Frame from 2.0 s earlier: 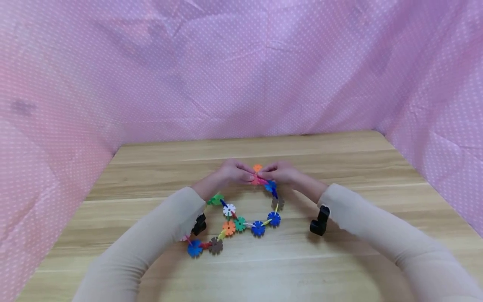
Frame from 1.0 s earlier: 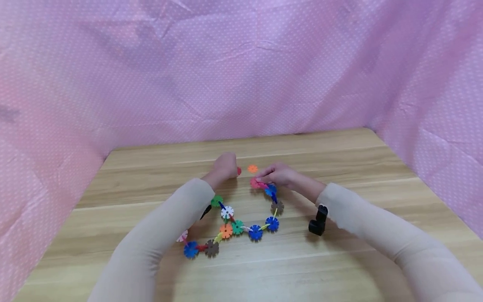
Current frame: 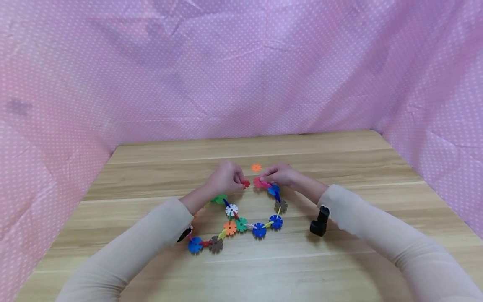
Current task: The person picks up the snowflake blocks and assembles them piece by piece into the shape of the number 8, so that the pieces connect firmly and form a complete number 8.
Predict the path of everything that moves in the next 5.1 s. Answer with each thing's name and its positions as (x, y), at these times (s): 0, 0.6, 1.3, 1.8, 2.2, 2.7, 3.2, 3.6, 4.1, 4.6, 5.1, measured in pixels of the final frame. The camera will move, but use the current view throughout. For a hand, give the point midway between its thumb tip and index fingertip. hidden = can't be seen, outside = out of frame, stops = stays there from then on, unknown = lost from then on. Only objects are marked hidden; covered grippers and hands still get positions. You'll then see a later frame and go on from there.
multicolored snowflake block assembly: (232, 211) (232, 210) (231, 207) (230, 204) (231, 202) (235, 202) (241, 201) stops
red snowflake block: (245, 184) (252, 181) (258, 178) (259, 176) (260, 176) (262, 177) (270, 180) (272, 181) stops
orange snowflake block: (256, 167) (256, 167) (256, 167) (256, 167) (256, 167) (256, 167) (259, 167) (258, 172) (260, 179) (263, 181) (266, 178)
left hand: (241, 187) (250, 185) (252, 179) (255, 177) (255, 177) (251, 173) (256, 170) (257, 173) (257, 177) (260, 179) (264, 178)
right hand: (258, 181) (258, 179) (262, 177) (263, 176) (261, 173) (266, 175) (276, 179) (277, 181) stops

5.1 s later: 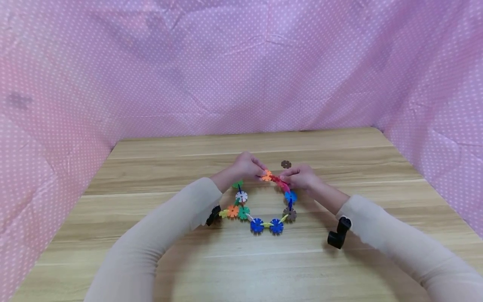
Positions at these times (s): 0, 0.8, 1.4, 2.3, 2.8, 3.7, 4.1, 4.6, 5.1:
red snowflake block: (275, 179) (272, 183) (275, 188) (275, 190) (277, 190) (276, 189) (276, 191) (274, 188) (272, 188)
orange snowflake block: (266, 175) (265, 179) (269, 184) (269, 184) (270, 185) (269, 184) (270, 186) (268, 183) (264, 184)
brown snowflake block: (286, 164) (286, 164) (286, 164) (278, 170) (270, 172) (260, 183) (262, 183) (259, 182) (255, 184)
left hand: (264, 174) (263, 178) (275, 165) (277, 172) (266, 174) (257, 187) (259, 187) (258, 185) (230, 186)
right hand: (279, 179) (269, 176) (272, 183) (272, 184) (273, 184) (273, 184) (273, 185) (270, 182) (266, 182)

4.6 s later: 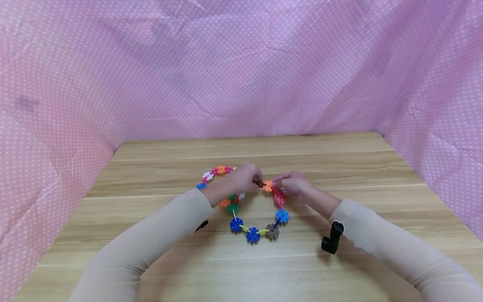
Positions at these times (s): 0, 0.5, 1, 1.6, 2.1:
red snowflake block: (275, 191) (273, 191) (269, 192) (265, 193) (265, 194)
orange snowflake block: (269, 186) (265, 187) (261, 188) (257, 191) (257, 190)
brown snowflake block: (260, 185) (256, 187) (252, 189) stops
left hand: (259, 188) (232, 189) (236, 194) stops
right hand: (271, 185) (268, 185) (263, 186) (258, 188) (258, 190)

